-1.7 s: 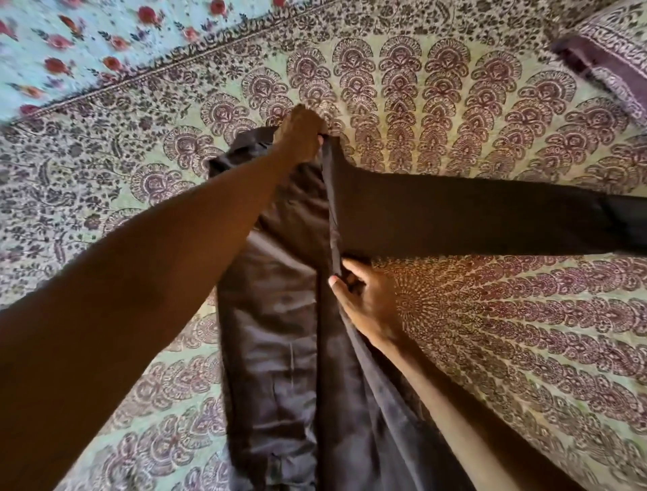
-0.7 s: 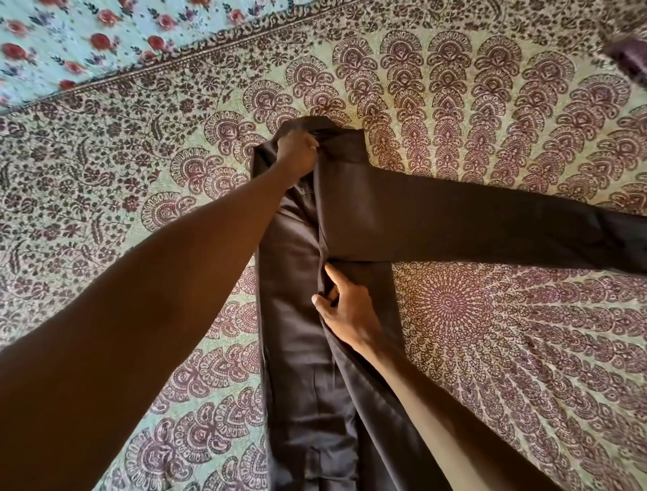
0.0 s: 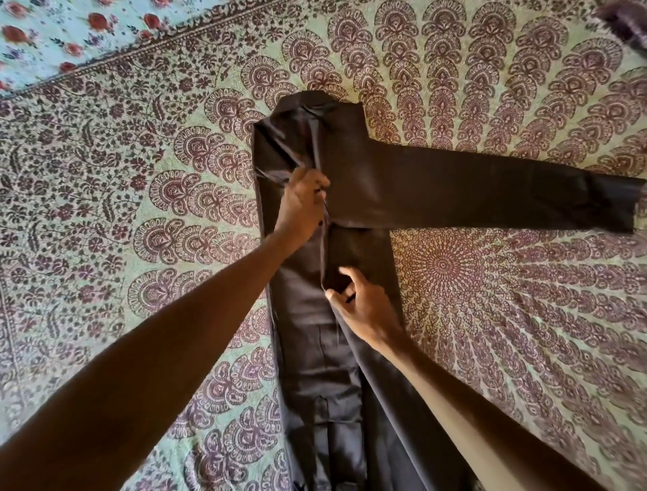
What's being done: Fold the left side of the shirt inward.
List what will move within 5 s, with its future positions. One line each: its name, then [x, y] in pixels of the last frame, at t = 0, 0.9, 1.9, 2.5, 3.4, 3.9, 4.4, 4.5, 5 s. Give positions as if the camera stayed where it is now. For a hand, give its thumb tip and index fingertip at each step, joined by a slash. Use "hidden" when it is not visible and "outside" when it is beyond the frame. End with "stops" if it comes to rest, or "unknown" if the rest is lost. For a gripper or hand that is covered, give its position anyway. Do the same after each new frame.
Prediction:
dark brown button-up shirt: [329, 283] [333, 315] [346, 326] [349, 321] [337, 276] [356, 283] [348, 324] [345, 322] [338, 306]
left hand: [313, 197]/[323, 186] [326, 421]/[343, 415] [373, 467]/[362, 449] [380, 484]/[367, 466] [417, 235]/[427, 212] [408, 235]/[409, 223] [342, 263]/[331, 238] [329, 279]/[326, 249] [331, 312]/[317, 290]
right hand: [328, 288]/[339, 265] outside outside outside [545, 244]/[559, 217] [524, 286]/[530, 269] [380, 420]/[376, 394] [366, 434]/[364, 413] [402, 410]/[423, 396]

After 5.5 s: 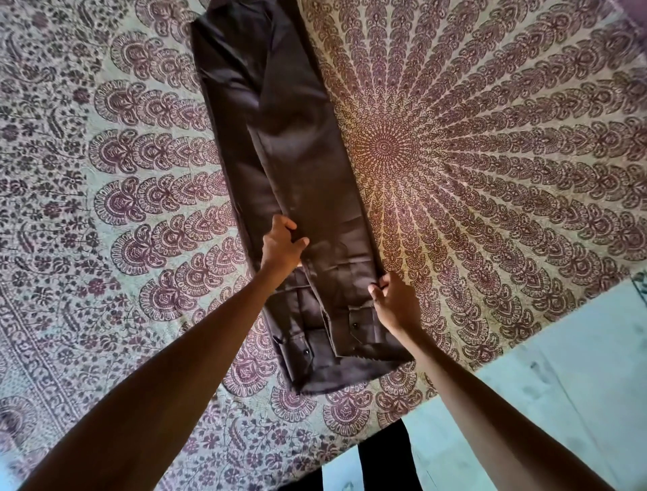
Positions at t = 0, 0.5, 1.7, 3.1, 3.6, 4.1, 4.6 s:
dark brown button-up shirt: [295, 177] [298, 180] [288, 154] [284, 138] [282, 139] [281, 143] [290, 174]
left hand: [306, 241]/[293, 228] [314, 254]/[301, 238] [269, 86]/[262, 83] [212, 53]/[214, 36] [228, 57]/[207, 31] [235, 82]/[208, 64] [285, 172]/[267, 136]
right hand: [370, 285]/[379, 286] [373, 314]/[383, 307] [287, 70]/[280, 32] [297, 46]/[284, 33] [282, 38]/[291, 15] [280, 57]/[300, 30] [297, 176]/[307, 144]

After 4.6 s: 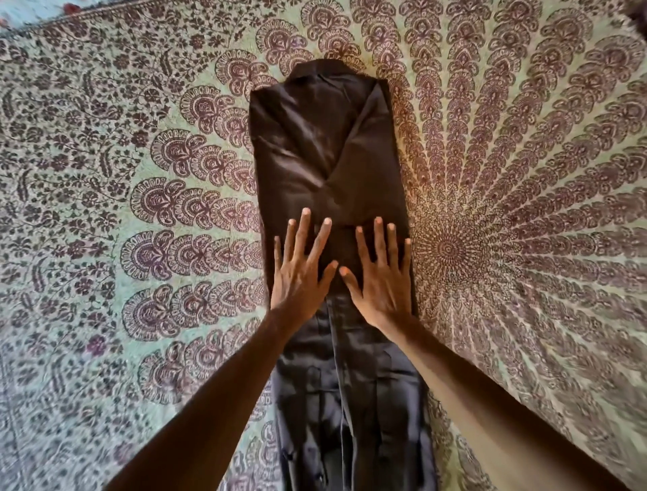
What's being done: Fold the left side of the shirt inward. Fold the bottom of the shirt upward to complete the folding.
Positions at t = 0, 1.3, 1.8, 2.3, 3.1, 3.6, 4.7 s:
dark brown button-up shirt: [339, 263] [346, 300] [340, 253] [336, 220] [333, 211] [333, 209] [322, 126]
left hand: [334, 261]/[323, 221] [283, 462]/[306, 448] [272, 317]/[286, 316] [286, 253]/[277, 261] [267, 222]/[268, 230] [251, 289]/[276, 277] [259, 150]/[253, 157]
right hand: [346, 267]/[363, 232] [447, 450]/[420, 438] [416, 293]/[408, 297] [392, 245]/[393, 248] [394, 212]/[399, 226] [428, 268]/[401, 258] [383, 132]/[390, 155]

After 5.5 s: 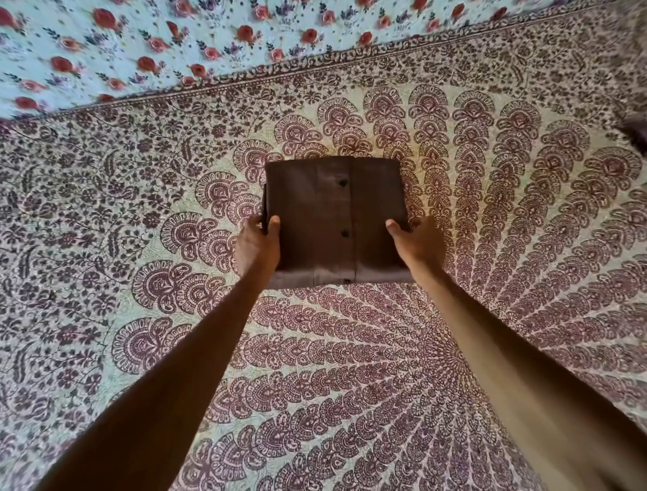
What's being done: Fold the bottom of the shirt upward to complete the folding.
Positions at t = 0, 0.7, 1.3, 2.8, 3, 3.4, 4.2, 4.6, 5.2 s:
dark brown button-up shirt: [337, 223] [355, 333] [323, 449] [278, 451] [284, 437] [281, 446] [278, 440] [274, 439] [282, 438]
left hand: [273, 216]/[260, 218] [276, 318]/[274, 311] [225, 463]/[239, 472] [194, 407]/[200, 422] [198, 409]/[207, 410] [201, 408]/[211, 417] [187, 403]/[199, 421] [194, 458]/[197, 456] [178, 377]/[193, 393]
right hand: [389, 220]/[410, 230] [416, 325]/[415, 303] outside [339, 393]/[328, 394] [352, 374]/[354, 383] [332, 385]/[338, 386] [342, 368]/[344, 390] [368, 430]/[369, 432] [337, 333]/[339, 351]

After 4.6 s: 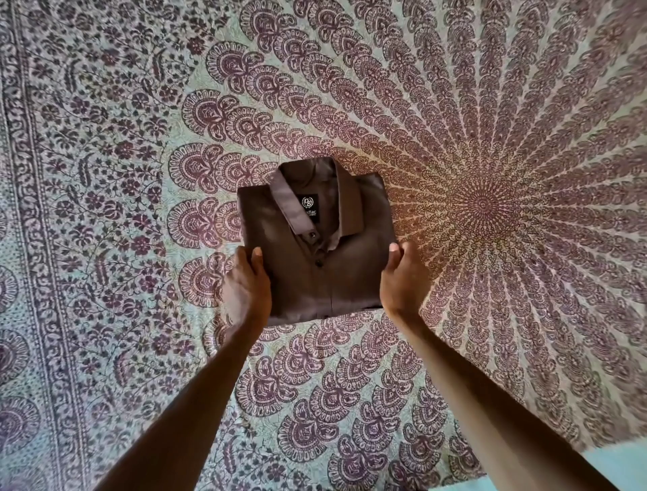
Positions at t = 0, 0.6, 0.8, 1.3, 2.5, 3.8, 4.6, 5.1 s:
dark brown button-up shirt: [318, 246] [324, 248] [325, 246] [323, 245] [319, 242] [320, 245] [321, 252] [249, 381]
left hand: [255, 249]/[252, 255] [238, 186]/[249, 205] [236, 188]/[243, 200] [279, 226]/[258, 200] [307, 263]/[303, 234] [312, 283]/[300, 249] [277, 252]/[263, 254] [183, 382]/[185, 367]
right hand: [398, 246]/[397, 252] [381, 167]/[379, 185] [387, 173]/[386, 191] [359, 203]/[371, 175] [344, 265]/[325, 237] [346, 274]/[353, 241] [371, 235]/[373, 254] [306, 370]/[310, 359]

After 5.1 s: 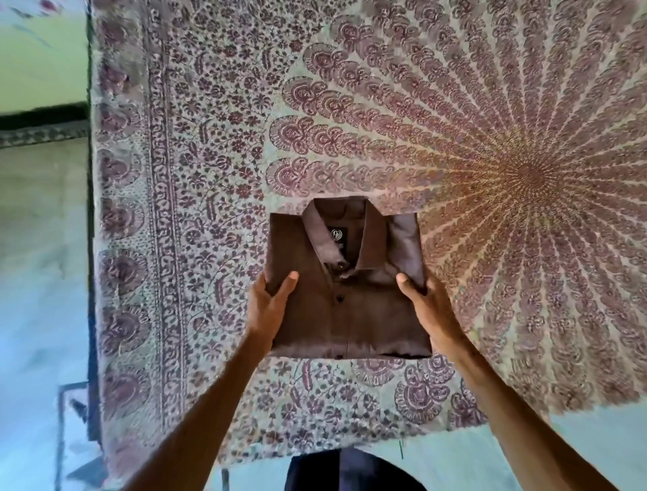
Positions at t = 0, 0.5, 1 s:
dark brown button-up shirt: [347, 283] [220, 393] [183, 403]
left hand: [300, 273]/[290, 274] [159, 390]/[154, 387] [122, 409]/[121, 394]
right hand: [396, 275]/[394, 275] [275, 377]/[274, 377] [235, 387]/[247, 395]

